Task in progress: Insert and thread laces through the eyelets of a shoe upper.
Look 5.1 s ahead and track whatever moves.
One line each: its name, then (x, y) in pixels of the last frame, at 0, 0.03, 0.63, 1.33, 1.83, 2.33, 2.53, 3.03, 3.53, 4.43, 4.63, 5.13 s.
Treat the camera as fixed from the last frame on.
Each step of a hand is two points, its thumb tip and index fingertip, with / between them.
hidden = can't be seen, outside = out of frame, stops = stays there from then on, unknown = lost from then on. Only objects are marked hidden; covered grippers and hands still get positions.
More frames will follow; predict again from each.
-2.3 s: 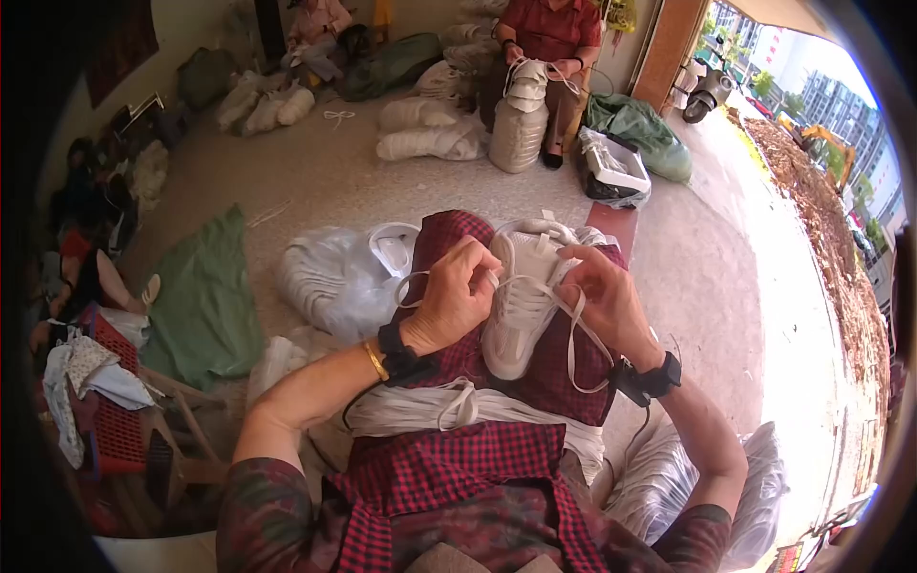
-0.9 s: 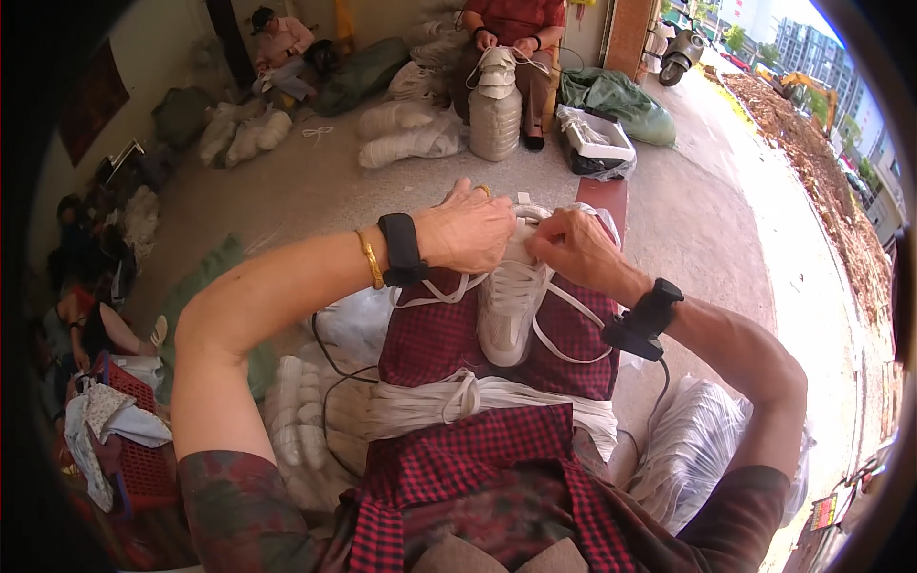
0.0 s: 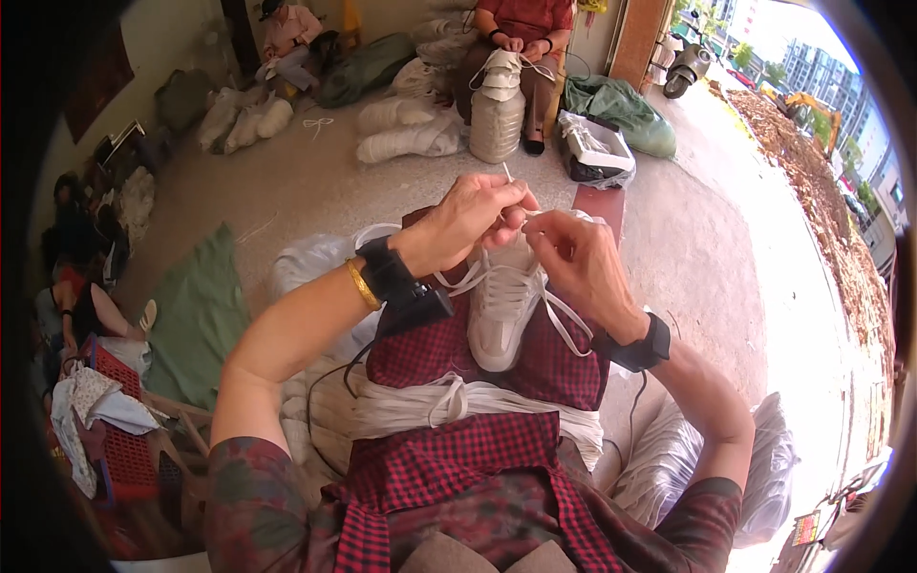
flat white shoelace: (510, 284) (508, 282) (511, 266) (512, 258) (512, 257) (511, 259) (514, 258) (509, 270) (508, 274) (514, 275) (517, 275) (509, 281)
left hand: (525, 184)/(532, 209) (528, 184)/(535, 209) (327, 166)/(337, 162) (453, 226)/(462, 218) (419, 241)/(428, 229) (322, 231)/(326, 218) (299, 220)/(304, 210) (445, 215)/(450, 206) (452, 258)/(454, 248) (477, 251)/(481, 237) (483, 255)/(498, 234) (461, 245)/(480, 249)
right hand: (536, 235)/(538, 236) (528, 239)/(529, 244) (681, 230)/(661, 227) (574, 259)/(577, 259) (595, 262)/(596, 256) (683, 261)/(680, 255) (720, 257)/(719, 254) (556, 266)/(559, 263) (553, 267)/(563, 263) (556, 268)/(551, 246) (564, 265)/(549, 250) (534, 250)/(553, 254)

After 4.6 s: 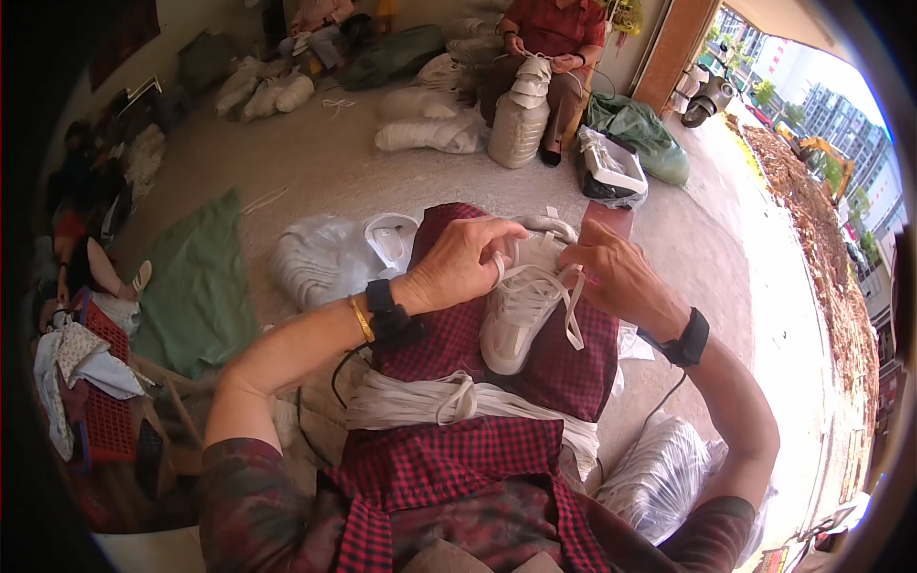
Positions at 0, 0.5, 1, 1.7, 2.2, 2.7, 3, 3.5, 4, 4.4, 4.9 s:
white mesh shoe upper: (523, 295) (522, 297) (525, 295) (560, 258) (640, 293) (642, 378) (606, 272) (566, 305) (527, 335) (503, 367) hidden
flat white shoelace: (534, 284) (525, 288) (531, 270) (598, 237) (668, 264) (675, 352) (640, 249) (603, 265) (564, 281) hidden hidden
white mesh shoe upper: hidden hidden hidden (504, 321) (504, 321) (507, 148) (312, 215) (506, 265) (505, 257) (517, 279) (516, 294)
left hand: (504, 259)/(521, 241) (483, 246)/(500, 253) (560, 181)/(558, 189) (467, 222)/(463, 210) (499, 230)/(482, 220) (446, 113)/(447, 102) (331, 124)/(392, 123) (492, 183)/(507, 182) (505, 175)/(519, 175) (539, 203)/(540, 202) (531, 219)/(530, 208)
right hand: (580, 280)/(568, 264) (553, 261)/(570, 268) (571, 179)/(560, 199) (614, 211)/(602, 195) (681, 251)/(664, 232) (683, 331)/(668, 297) (663, 242)/(652, 220) (541, 248)/(528, 221) (571, 220)/(548, 194) (581, 200)/(573, 187) (551, 255)/(562, 206)

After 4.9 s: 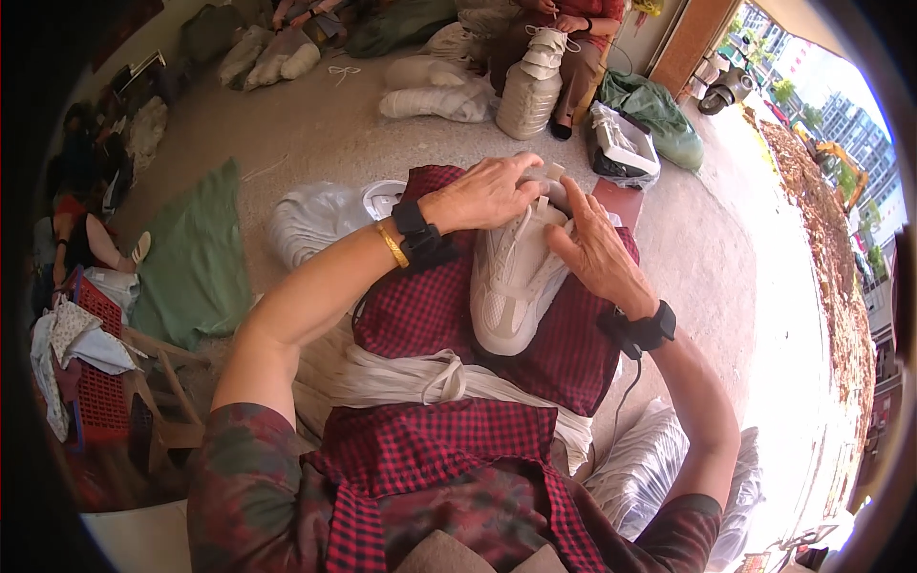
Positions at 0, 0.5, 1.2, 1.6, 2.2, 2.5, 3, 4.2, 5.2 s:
flat white shoelace: hidden hidden hidden hidden hidden hidden (513, 362) (576, 322) (520, 276)
left hand: (535, 189)/(535, 177) (519, 220)/(533, 180) (486, 272)/(487, 253) (446, 350)/(448, 346) (497, 361)/(492, 357) (498, 381)/(491, 376) (500, 356)/(503, 352) (543, 301)/(533, 298) (502, 272)/(494, 258)
right hand: (554, 229)/(570, 177) (548, 223)/(565, 173) (556, 309)/(558, 289) (511, 377)/(512, 370) (531, 374)/(525, 369) (534, 386)/(533, 382) (535, 360)/(528, 360) (670, 281)/(665, 257) (541, 283)/(543, 277)

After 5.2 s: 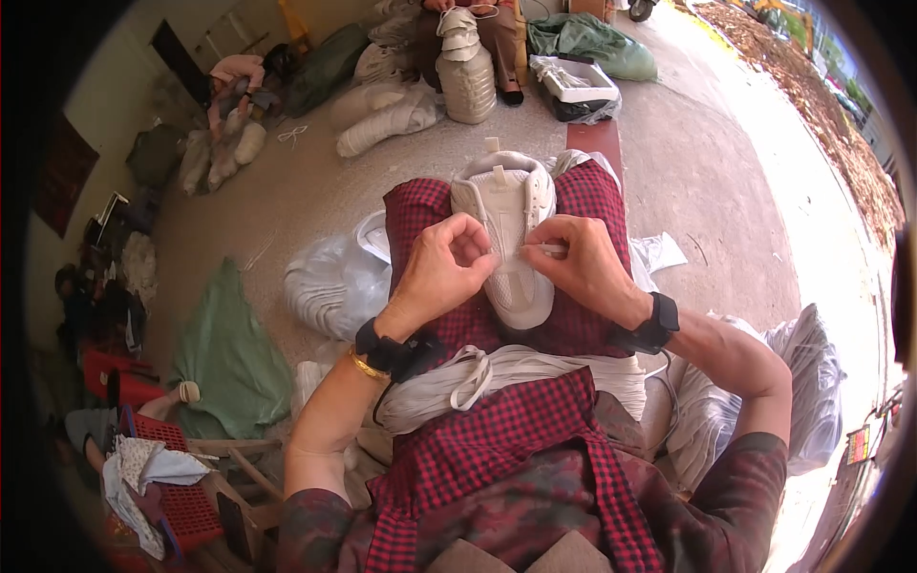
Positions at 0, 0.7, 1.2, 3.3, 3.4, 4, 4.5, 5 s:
flat white shoelace: (513, 255) (509, 257) (506, 258) (509, 261) (512, 261) (511, 261) (500, 333) (448, 404)
left hand: (495, 258)/(482, 249) (490, 264)/(477, 246) (492, 260)/(479, 247) (428, 255)/(424, 231) (459, 268)/(454, 241) (221, 291)/(225, 282) (86, 377)/(89, 369) (60, 395)/(57, 389)
right hand: (534, 253)/(535, 247) (526, 258)/(523, 257) (521, 251)/(527, 248) (604, 243)/(590, 222) (580, 257)/(565, 234) (725, 258)/(725, 257) (894, 298)/(896, 287) unknown

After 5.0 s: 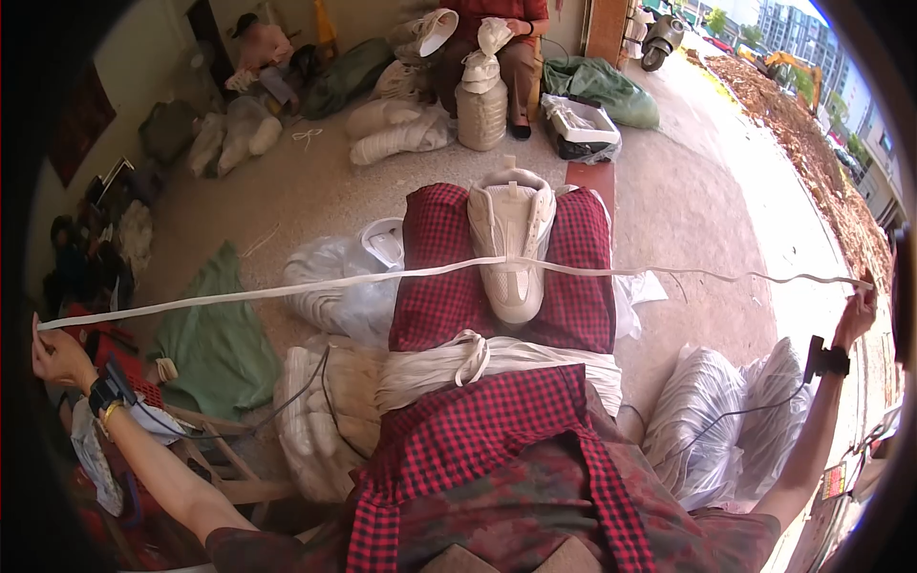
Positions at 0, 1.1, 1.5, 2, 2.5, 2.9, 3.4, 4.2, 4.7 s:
flat white shoelace: (510, 259) (501, 267) (498, 265) (501, 268) (507, 269) (500, 269) (501, 267) (486, 302) (497, 281)
left hand: (43, 327)/(40, 321) (469, 259)/(462, 259) (470, 271)/(461, 270) (477, 274)/(468, 273) (483, 269)/(491, 249) (474, 275)/(486, 257) (482, 271)/(484, 261) (493, 258)/(484, 258) (509, 235)/(511, 244)
right hand: (860, 289)/(865, 272) (533, 272)/(540, 261) (523, 265)/(531, 256) (527, 268)/(534, 260) (536, 270)/(530, 249) (539, 272)/(528, 256) (542, 273)/(534, 265) (533, 259)/(537, 257) (524, 267)/(526, 261)

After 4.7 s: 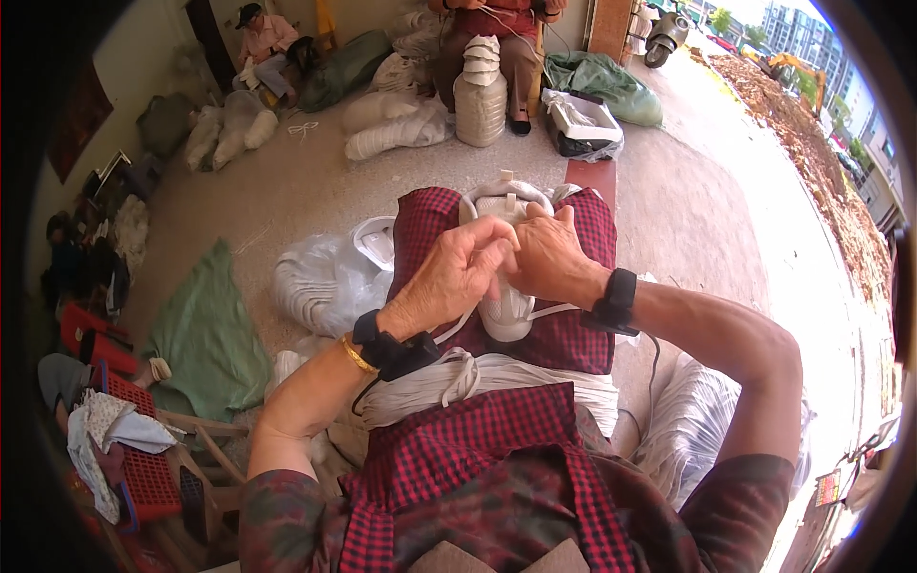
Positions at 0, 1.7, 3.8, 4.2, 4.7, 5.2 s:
flat white shoelace: (494, 294) hidden (506, 265) (507, 280) (502, 277) (502, 189)
right hand: (525, 277)/(527, 272) (525, 247)/(519, 236) (532, 161)/(528, 177) (515, 190)/(512, 189) (509, 164)/(510, 181) (433, 51)/(440, 60)

